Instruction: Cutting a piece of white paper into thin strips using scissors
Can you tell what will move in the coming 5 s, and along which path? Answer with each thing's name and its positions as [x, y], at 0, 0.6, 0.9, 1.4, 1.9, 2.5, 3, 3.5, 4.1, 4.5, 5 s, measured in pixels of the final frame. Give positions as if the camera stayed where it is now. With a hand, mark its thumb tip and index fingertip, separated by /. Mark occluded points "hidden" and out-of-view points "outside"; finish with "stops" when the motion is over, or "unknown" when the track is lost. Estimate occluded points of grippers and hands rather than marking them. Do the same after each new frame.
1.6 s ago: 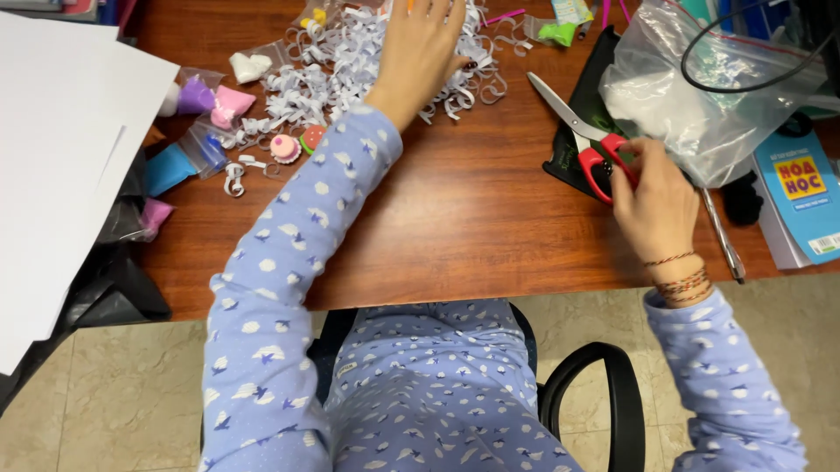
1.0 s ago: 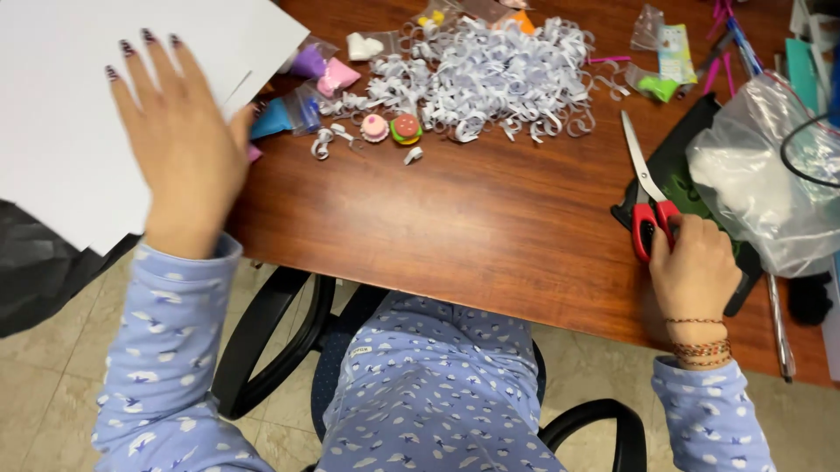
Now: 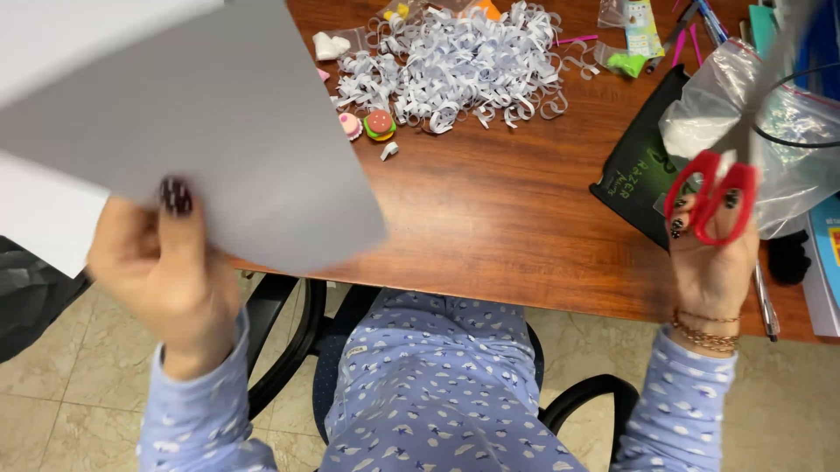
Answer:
red-handled scissors: [735, 142] [649, 148] [666, 160] [615, 136] [535, 166] [482, 177] [480, 176] [480, 176] [482, 174] stops
piece of white paper: [210, 131] [487, 214] [502, 210] [436, 174] [350, 37] [362, 31] [360, 38] [365, 41] [383, 45] [402, 52] [402, 56]
left hand: [187, 182]/[202, 225] [452, 176]/[464, 166] [482, 206]/[487, 202] [424, 159]/[421, 165] [332, 16]/outside [339, 16]/outside [343, 27]/[322, 6] [339, 29]/[316, 7] [366, 45]/[343, 20] [394, 61]/[381, 48] [400, 71]/[393, 67]
right hand: [714, 202]/[710, 173] [615, 203]/[547, 190] [564, 175]/[566, 181] [559, 186]/[575, 168] [524, 216]/[530, 207] [483, 233]/[489, 201] [479, 230]/[495, 211] [478, 216]/[516, 212] [478, 212]/[519, 209] [482, 210]/[503, 207] [488, 205]/[503, 207]

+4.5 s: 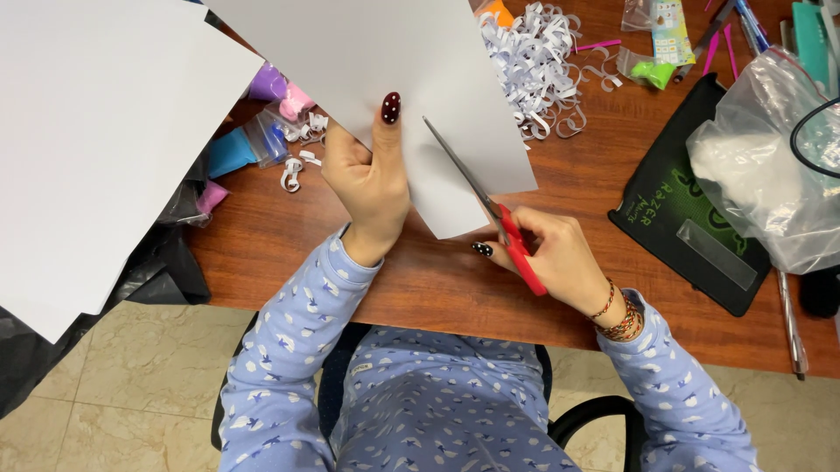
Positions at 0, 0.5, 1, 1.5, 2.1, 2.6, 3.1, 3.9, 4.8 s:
red-handled scissors: [492, 207] [491, 206] [493, 210] [496, 215] [507, 230] [511, 243] [512, 240] [388, 155] [379, 45]
piece of white paper: [400, 81] [401, 86] [412, 97] [427, 118] [466, 165] [474, 189] [480, 199] [339, 172] [315, 173]
wide white paper strip: hidden hidden hidden hidden hidden hidden hidden [384, 87] [238, 138]
left hand: [390, 110]/[376, 91] [398, 119]/[389, 111] [414, 135]/[411, 138] [429, 159]/[428, 172] [445, 197]/[442, 216] [468, 218]/[465, 236] [479, 217]/[476, 235] [348, 182]/[355, 196] [320, 183]/[330, 179]
right hand: [489, 250]/[513, 248] [496, 245]/[512, 248] [497, 250]/[514, 251] [506, 255]/[517, 259] [499, 270]/[515, 274] [499, 273]/[513, 282] [493, 263]/[508, 272] [400, 204]/[413, 208] [359, 43]/[356, 84]

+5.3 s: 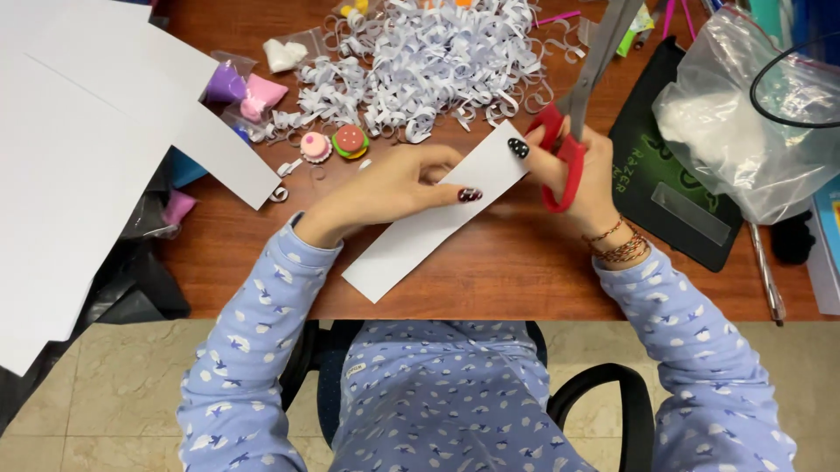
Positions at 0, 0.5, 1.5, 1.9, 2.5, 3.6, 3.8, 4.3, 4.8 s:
red-handled scissors: [576, 102] [562, 156] [530, 184] [533, 187] [543, 194] [538, 198] stops
piece of white paper: [440, 212] [426, 188] [420, 201] [421, 201] [424, 210] [432, 214] stops
left hand: [464, 191]/[473, 175] [444, 133]/[454, 129] [445, 151]/[460, 149] [450, 151]/[462, 150] [456, 161]/[468, 161] [460, 165]/[476, 162] stops
right hand: [521, 146]/[531, 140] [547, 210]/[568, 178] [534, 233]/[554, 203] [540, 222]/[562, 208] [557, 220]/[579, 218] [541, 254]/[559, 215] [541, 252]/[559, 216] [542, 241]/[565, 221] [547, 225]/[573, 221]

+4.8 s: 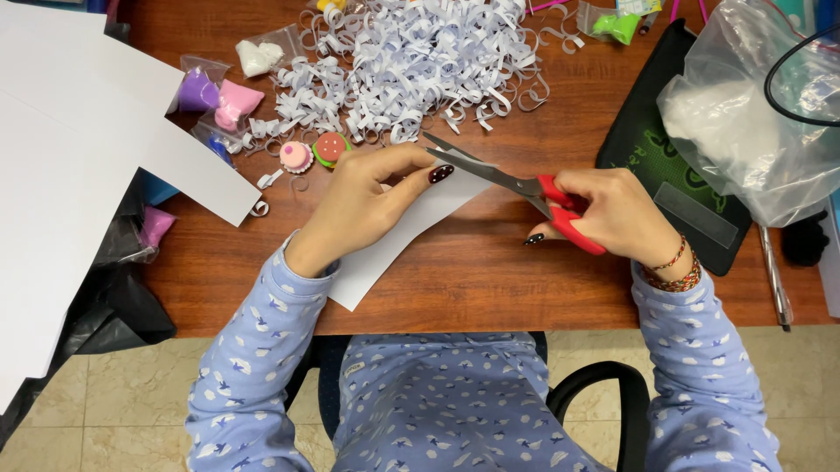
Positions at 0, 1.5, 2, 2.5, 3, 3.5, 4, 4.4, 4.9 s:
left hand: [433, 166]/[445, 167] [431, 165]/[448, 162] [428, 167]/[443, 165] [434, 173]/[448, 174] [439, 176]/[448, 179] [421, 153]/[433, 154] [431, 164]/[445, 164] [431, 167]/[446, 167] [429, 171]/[445, 175]
right hand: [537, 217]/[565, 211] [527, 247]/[546, 203] [534, 232]/[561, 211] [530, 230]/[558, 211] [549, 219]/[572, 213] [539, 238]/[560, 195] [532, 244]/[552, 201] [533, 242]/[552, 203] [532, 237]/[556, 208]

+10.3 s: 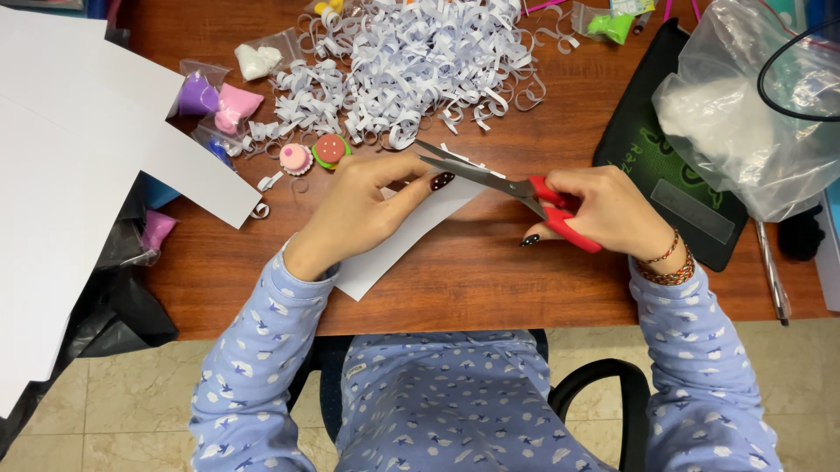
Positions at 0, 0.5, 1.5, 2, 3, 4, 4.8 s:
right hand: [530, 230]/[561, 211] [539, 224]/[575, 213] [529, 248]/[548, 207] [530, 235]/[557, 209] [539, 220]/[564, 212] [528, 248]/[547, 208] [530, 237]/[557, 212]

